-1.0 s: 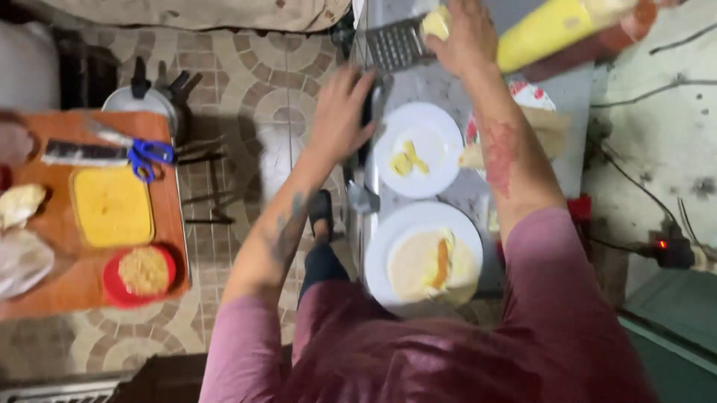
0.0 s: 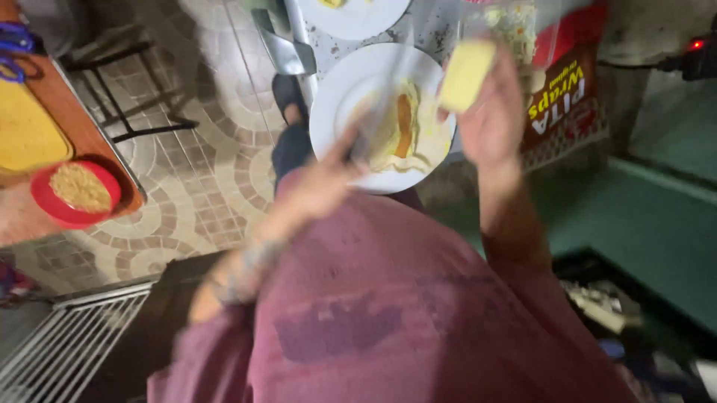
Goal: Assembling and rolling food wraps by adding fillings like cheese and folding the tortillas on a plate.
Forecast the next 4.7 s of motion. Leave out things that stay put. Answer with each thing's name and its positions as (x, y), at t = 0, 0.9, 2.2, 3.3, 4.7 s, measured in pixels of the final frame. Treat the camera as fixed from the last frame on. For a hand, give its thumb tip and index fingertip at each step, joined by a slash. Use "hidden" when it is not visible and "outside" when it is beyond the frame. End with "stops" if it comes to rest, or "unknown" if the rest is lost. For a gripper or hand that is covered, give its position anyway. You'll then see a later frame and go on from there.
flat metal grater: (381, 118) (423, 164) (422, 166) (399, 162) (417, 190)
yellow cheese block: (466, 75) (452, 130) (448, 136) (449, 142) (452, 124)
left hand: (367, 164)/(363, 113) (437, 209)/(420, 163) (435, 209)/(423, 169) (422, 204)/(402, 156) (430, 237)/(416, 190)
right hand: (490, 78)/(479, 42) (449, 136)/(452, 111) (447, 138)/(449, 115) (454, 140)/(452, 119) (454, 125)/(454, 108)

